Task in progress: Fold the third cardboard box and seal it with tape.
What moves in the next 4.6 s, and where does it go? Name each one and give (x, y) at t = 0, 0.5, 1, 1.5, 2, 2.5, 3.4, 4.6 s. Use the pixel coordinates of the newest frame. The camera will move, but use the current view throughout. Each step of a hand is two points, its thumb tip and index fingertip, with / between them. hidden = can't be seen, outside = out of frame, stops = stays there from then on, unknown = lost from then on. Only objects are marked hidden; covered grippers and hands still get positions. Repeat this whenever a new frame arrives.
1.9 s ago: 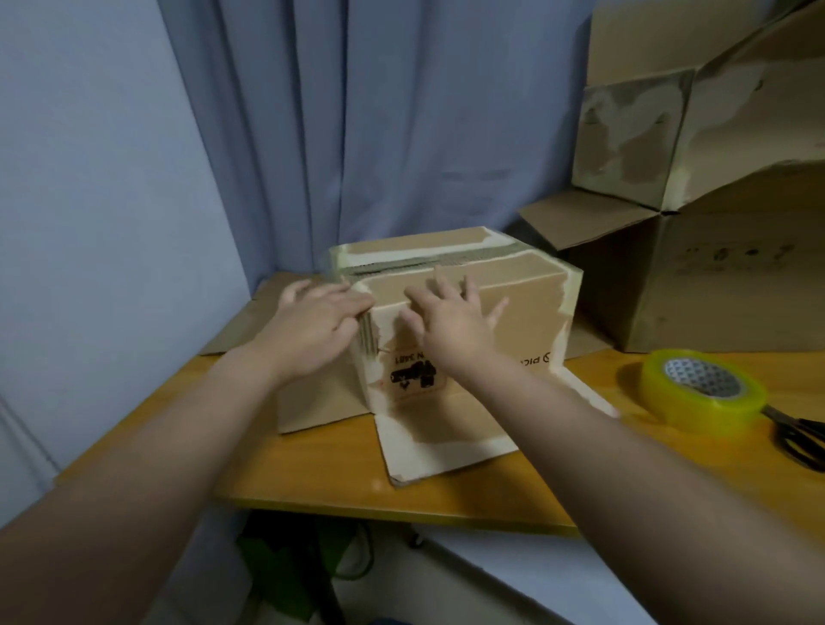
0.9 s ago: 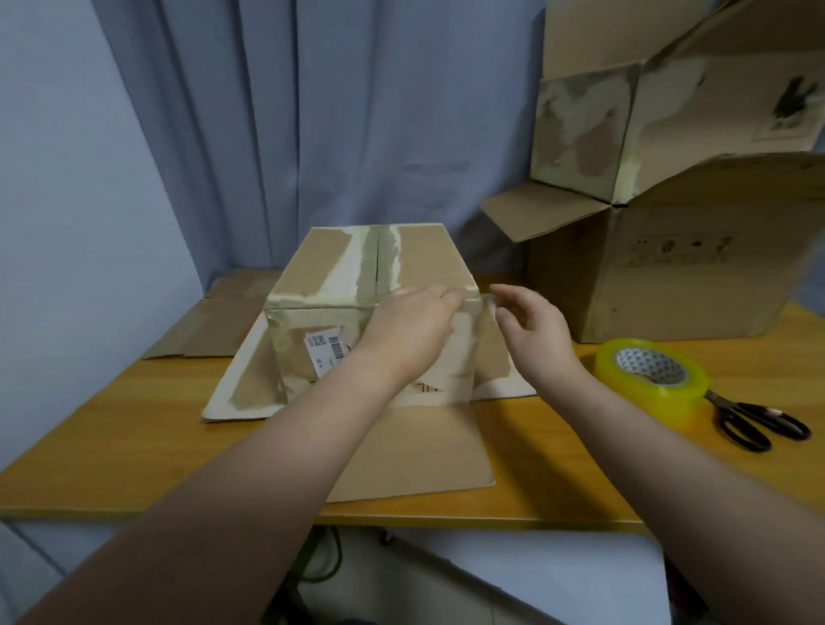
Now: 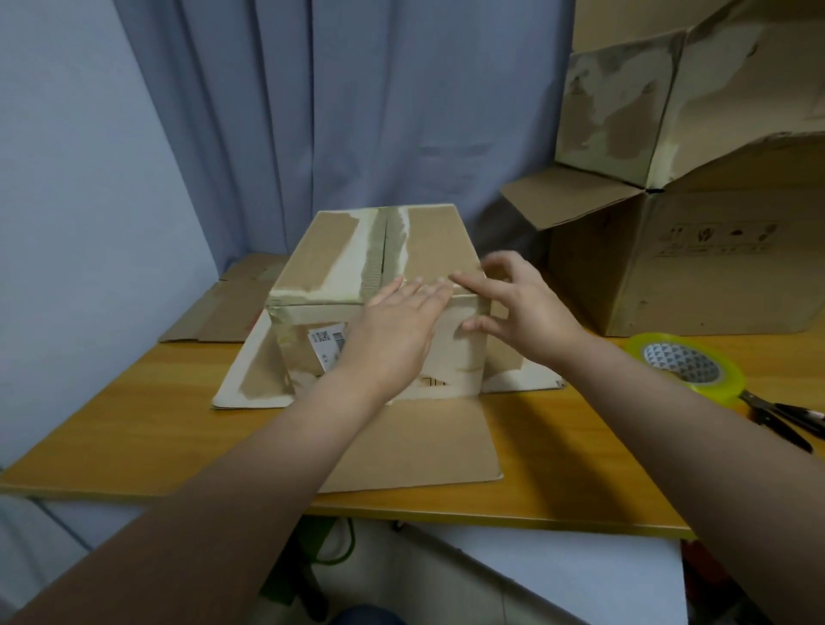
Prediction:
PICO cardboard box with white torn edges: (380, 309) (406, 310) (396, 311) (398, 311) (399, 310) (398, 312) (401, 300) (358, 292)
left hand: (434, 314)/(449, 266) (346, 325)/(338, 287) (338, 320)/(334, 302) (331, 320)/(328, 286) (325, 314)/(327, 285) (326, 307)/(330, 284) (334, 295)/(329, 258) (182, 70)/(207, 125)
right hand: (462, 322)/(455, 273) (495, 299)/(482, 271) (447, 282)/(447, 275) (361, 295)/(393, 293) (354, 313)/(380, 293) (451, 297)/(460, 277) (466, 262)/(473, 253) (488, 60)/(488, 125)

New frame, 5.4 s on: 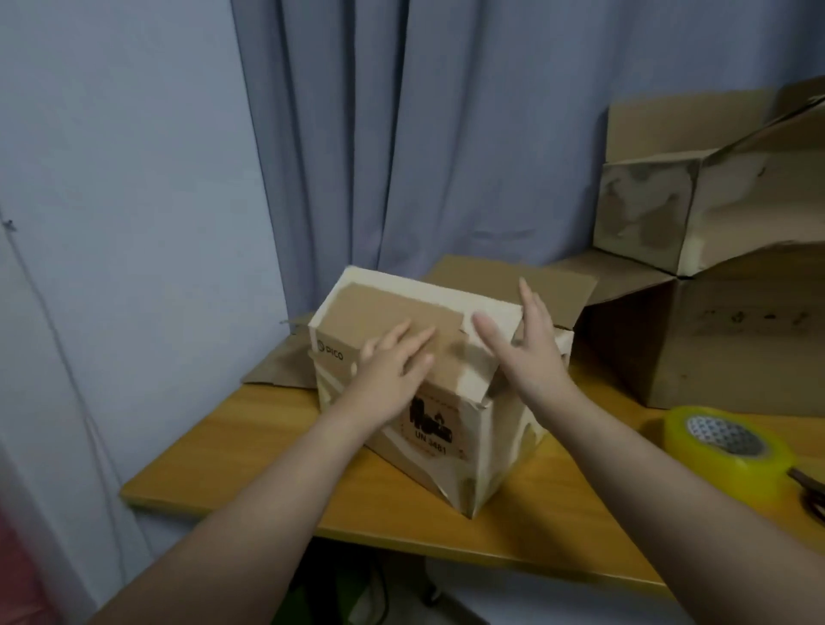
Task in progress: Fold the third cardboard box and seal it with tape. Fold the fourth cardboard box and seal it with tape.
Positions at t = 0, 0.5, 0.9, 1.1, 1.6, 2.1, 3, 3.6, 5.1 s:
PICO cardboard box with white torn edges: (438, 380) (439, 367) (472, 333) (471, 324) (468, 322) (486, 312) stops
small brown cardboard box with red print: (284, 361) (284, 361) (284, 361) (284, 361) (316, 355) (288, 406) (491, 430) (544, 391) (578, 364)
left hand: (434, 345)/(434, 316) (376, 369)/(342, 316) (414, 334)/(398, 308) (369, 369)/(358, 361) (385, 395)/(354, 388) (353, 419)/(340, 445) (575, 276)/(503, 309) (572, 289)/(509, 265) (533, 287)/(511, 296)
right hand: (479, 311)/(520, 274) (507, 324)/(514, 323) (476, 344)/(480, 308) (488, 329)/(496, 306) (492, 323)/(500, 303) (409, 400)/(435, 374) (540, 320)/(526, 316) (677, 301)/(658, 283) (578, 257)/(609, 275)

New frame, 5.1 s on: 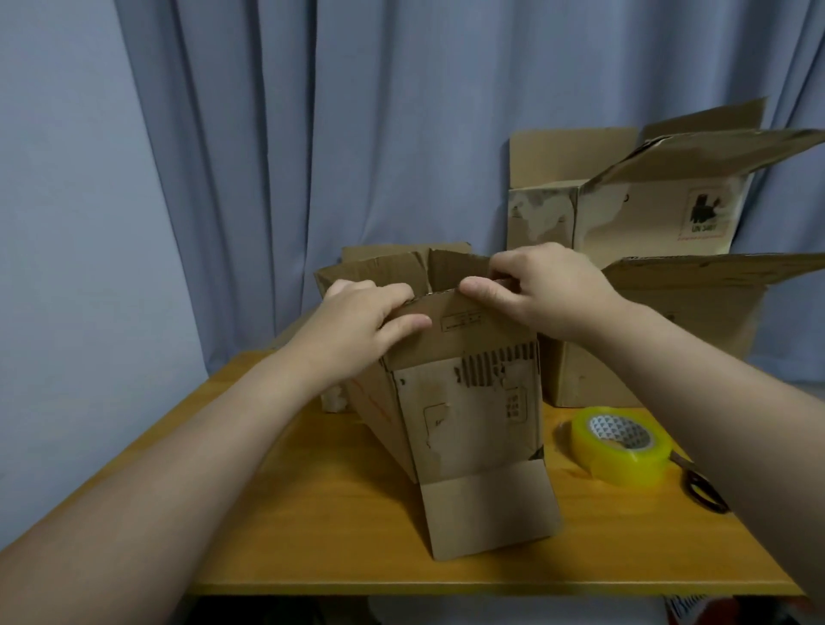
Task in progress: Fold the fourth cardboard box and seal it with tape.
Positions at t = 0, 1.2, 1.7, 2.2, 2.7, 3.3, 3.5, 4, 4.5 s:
small brown cardboard box with red print: (445, 387) (454, 401) (461, 412) (473, 457) (496, 493) (485, 467) (478, 459) (457, 455) (473, 437)
left hand: (427, 311)/(410, 319) (389, 308)/(354, 284) (376, 303)/(357, 274) (465, 360)/(443, 322) (446, 376)/(453, 403) (471, 413)/(480, 375) (480, 417)/(486, 372) (486, 460)/(488, 381) (532, 416)/(479, 361)
right hand: (460, 281)/(496, 296) (536, 313)/(527, 306) (420, 305)/(440, 246) (476, 366)/(489, 357) (459, 403)/(472, 357) (492, 402)/(469, 401) (504, 388)/(488, 377) (507, 378)/(483, 371) (625, 461)/(618, 440)

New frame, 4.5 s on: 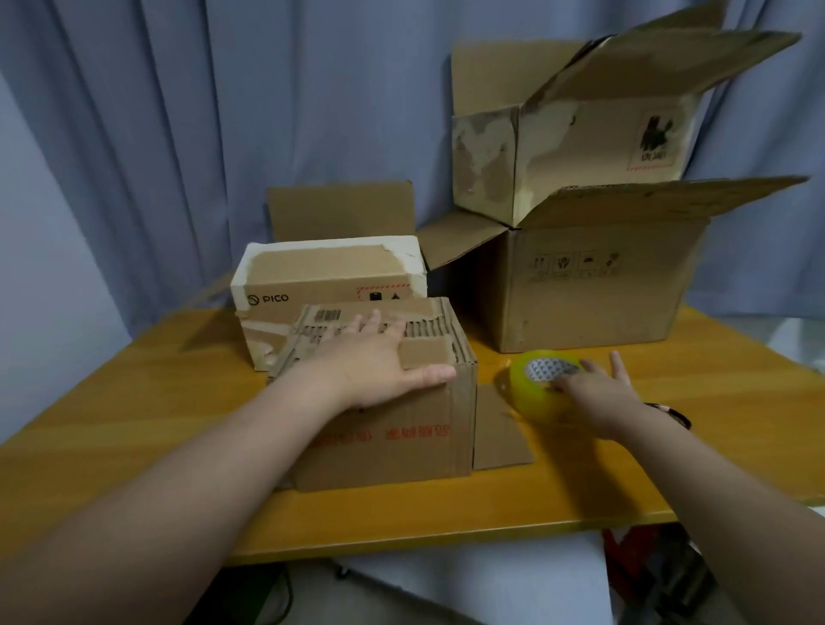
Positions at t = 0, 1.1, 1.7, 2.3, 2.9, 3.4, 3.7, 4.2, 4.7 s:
small brown cardboard box with red print: (380, 397) (372, 391) (372, 391) (372, 391) (372, 396) (384, 396) (384, 392) (389, 396) (335, 407)
roll of yellow packing tape: (550, 385) (373, 269) (392, 235) (368, 284) (361, 284) (370, 271) (450, 267) (443, 265) (374, 279)
left hand: (452, 368)/(406, 310) (339, 261)/(348, 279) (254, 257)/(264, 263) (268, 345)/(274, 347) (322, 313)/(313, 310) (349, 341)/(337, 299) (348, 343)/(335, 306) (425, 383)/(392, 314) (386, 377)/(364, 341)
right hand: (559, 404)/(555, 383) (347, 211)/(370, 221) (423, 209)/(378, 190) (351, 265)/(305, 255) (380, 259)/(349, 237) (423, 259)/(390, 203) (487, 246)/(428, 225) (476, 241)/(447, 198) (413, 258)/(376, 204)

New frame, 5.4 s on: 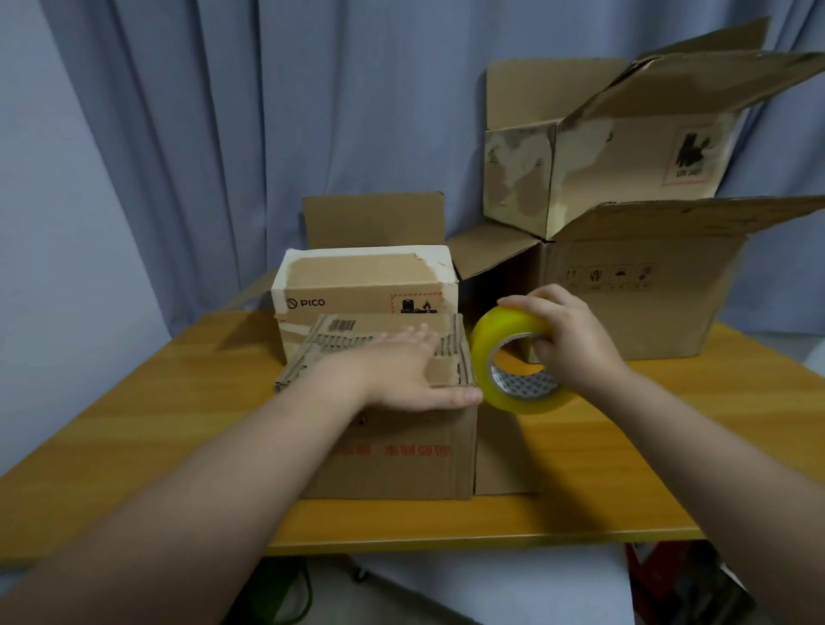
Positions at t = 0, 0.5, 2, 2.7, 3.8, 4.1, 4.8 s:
small brown cardboard box with red print: (387, 412) (411, 432) (468, 408) (473, 397) (490, 385) (490, 385) (447, 400)
roll of yellow packing tape: (526, 357) (562, 444) (412, 453) (443, 467) (493, 472) (459, 475) (407, 502)
black-handled scissors: (642, 418) (642, 418) (642, 418) (642, 418) (628, 409) (568, 331) (464, 359)
left hand: (478, 398)/(439, 328) (465, 433)/(491, 361) (417, 387)/(419, 418) (441, 385)/(429, 412) (490, 399)/(499, 426) (469, 408)/(462, 431) (429, 414)/(417, 432)
right hand: (538, 333)/(499, 291) (553, 417)/(544, 359) (437, 354)/(431, 327) (449, 366)/(459, 332) (615, 410)/(641, 379) (542, 333)/(548, 294) (444, 374)/(479, 320)

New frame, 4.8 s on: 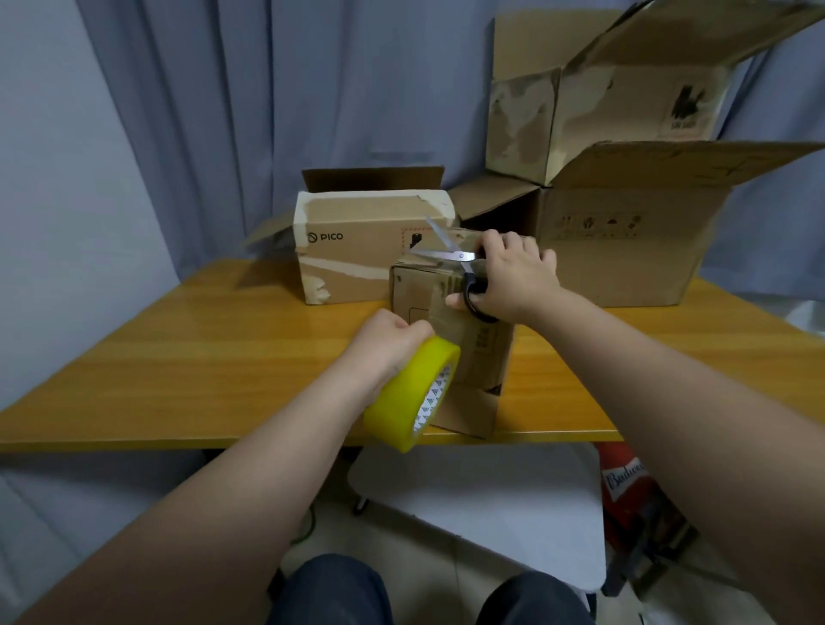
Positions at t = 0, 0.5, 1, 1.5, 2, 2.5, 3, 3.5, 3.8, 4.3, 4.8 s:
small brown cardboard box with red print: (449, 316) (460, 304) (460, 304) (460, 304) (460, 304) (460, 304) (452, 309) (444, 318) (458, 306) stops
roll of yellow packing tape: (412, 393) (401, 393) (401, 394) (401, 393) (409, 406) (386, 389) (372, 371) (387, 383) (409, 389) (441, 386) (505, 217)
black-handled scissors: (467, 268) (556, 351) (496, 331) (497, 359) (594, 376) (551, 376) stops
left hand: (433, 321)/(422, 336) (433, 323)/(427, 329) (430, 324)/(421, 328) (435, 326)/(426, 332) (427, 332)/(427, 334) (398, 318)/(396, 317) (380, 301)/(376, 304) (387, 304)/(382, 310) (397, 314)/(395, 319) (428, 329)/(419, 316) (411, 179)/(412, 193)
right hand: (446, 292)/(480, 247) (521, 363)/(536, 371) (458, 339)/(485, 354) (469, 380)/(498, 377) (560, 387)/(576, 365) (533, 267)/(538, 254) (433, 296)/(446, 251) (437, 330)/(442, 263) (411, 343)/(427, 321) (422, 344)/(420, 331) (529, 226)/(585, 163)

